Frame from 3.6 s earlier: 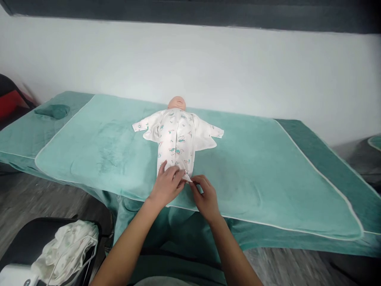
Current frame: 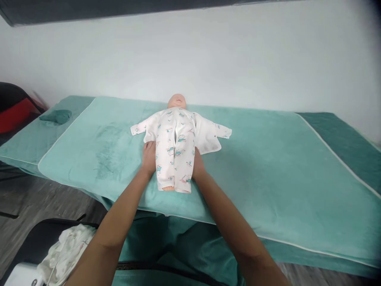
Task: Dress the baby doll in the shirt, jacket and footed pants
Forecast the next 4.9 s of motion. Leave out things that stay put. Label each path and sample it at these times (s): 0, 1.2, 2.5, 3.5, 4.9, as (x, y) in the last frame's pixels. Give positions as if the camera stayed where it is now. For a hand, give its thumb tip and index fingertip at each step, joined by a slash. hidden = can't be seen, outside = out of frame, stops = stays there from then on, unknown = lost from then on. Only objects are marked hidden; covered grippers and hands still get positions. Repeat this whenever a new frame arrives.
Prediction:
white printed baby jacket: (178, 126) (173, 129) (168, 130) (163, 130) (169, 126)
white printed baby pants: (175, 156) (173, 165) stops
left hand: (161, 149)/(163, 149) (147, 152)/(151, 147) (150, 147)/(147, 143) (148, 150)/(152, 144) (158, 150)/(160, 139)
right hand: (178, 153)/(178, 149) (207, 138)/(206, 135) (189, 157)/(190, 160) unknown

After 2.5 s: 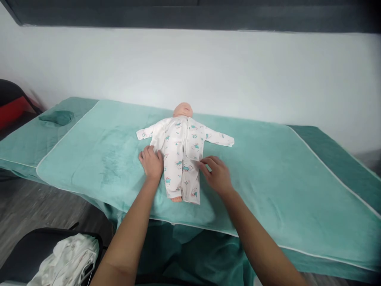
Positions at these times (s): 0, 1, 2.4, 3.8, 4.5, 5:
left hand: (158, 152)/(154, 147) (156, 154)/(159, 149) (166, 155)/(169, 144) (182, 112)/(185, 116) (185, 113)/(186, 115) (184, 115)/(186, 113)

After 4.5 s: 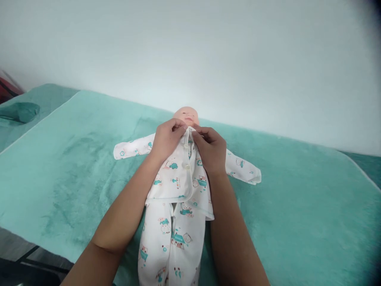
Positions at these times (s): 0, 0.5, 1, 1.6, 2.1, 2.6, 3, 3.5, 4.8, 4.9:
left hand: (185, 128)/(187, 131) (185, 130)/(188, 129) (187, 127)/(190, 130) (183, 127)/(185, 123) (182, 129)/(187, 126) (185, 128)/(186, 127) (191, 140)/(185, 147) (186, 146)/(182, 151) (190, 146)/(194, 140) (190, 145)/(195, 140)
right hand: (194, 133)/(193, 132) (193, 134)/(192, 133) (191, 138)/(187, 137) (190, 136)/(188, 134) (193, 136)/(190, 133) (193, 135)/(191, 132) (191, 151)/(198, 155) (195, 148)/(198, 154) (191, 150)/(194, 146) (189, 151)/(194, 146)

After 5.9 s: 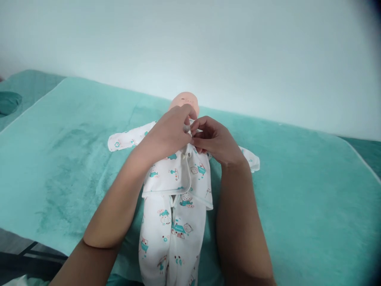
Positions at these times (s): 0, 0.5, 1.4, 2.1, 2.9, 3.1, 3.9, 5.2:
white printed baby jacket: (181, 160) (181, 160) (178, 160) (173, 160) (181, 157) stops
left hand: (188, 137)/(195, 125) (187, 135)/(195, 122) (175, 138)/(183, 138) (174, 165)/(172, 165) (181, 167)/(177, 165) stops
right hand: (188, 141)/(194, 132) (187, 141)/(193, 131) (194, 147)/(197, 147) (197, 174)/(189, 181) (184, 168)/(187, 168) (186, 172)/(185, 173) (191, 170)/(193, 173) (183, 171)/(185, 159)

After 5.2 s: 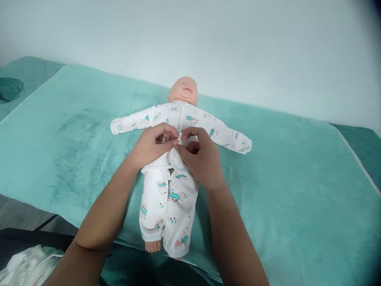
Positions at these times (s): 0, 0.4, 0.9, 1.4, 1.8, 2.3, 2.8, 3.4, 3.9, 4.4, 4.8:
left hand: (178, 141)/(176, 139) (175, 140)/(175, 138) (176, 135)/(179, 137) (178, 138)/(185, 136) (179, 138)/(186, 131) (176, 137)/(180, 122) (174, 133)/(179, 128) (173, 134)/(177, 119) (172, 133)/(181, 124) (170, 141)/(177, 138) (126, 134)/(125, 118)
right hand: (180, 146)/(182, 136) (179, 147)/(182, 136) (186, 137)/(188, 135) (201, 133)/(201, 126) (183, 139)/(185, 121) (184, 139)/(184, 122) (188, 138)/(181, 130) (188, 138)/(185, 126) (190, 137)/(184, 131) (184, 146)/(181, 130) (208, 167)/(217, 148)

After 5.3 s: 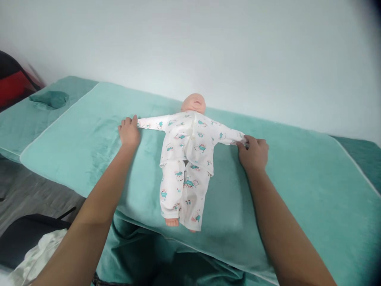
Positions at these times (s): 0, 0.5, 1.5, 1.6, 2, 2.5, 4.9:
white printed baby pants: (184, 193) (184, 193) (184, 204) (184, 202) (181, 201) (190, 204) (190, 204)
left hand: (134, 127)/(136, 116) (136, 146)/(139, 135) (163, 219)/(161, 205) (163, 218)/(162, 205) (155, 220)/(161, 211) (151, 180)/(152, 170) unknown
right hand: (238, 144)/(242, 138) (229, 162)/(231, 156) (194, 240)/(201, 233) (181, 232)/(186, 224) (174, 228)/(171, 233) (214, 179)/(217, 172) (164, 272)/(157, 276)

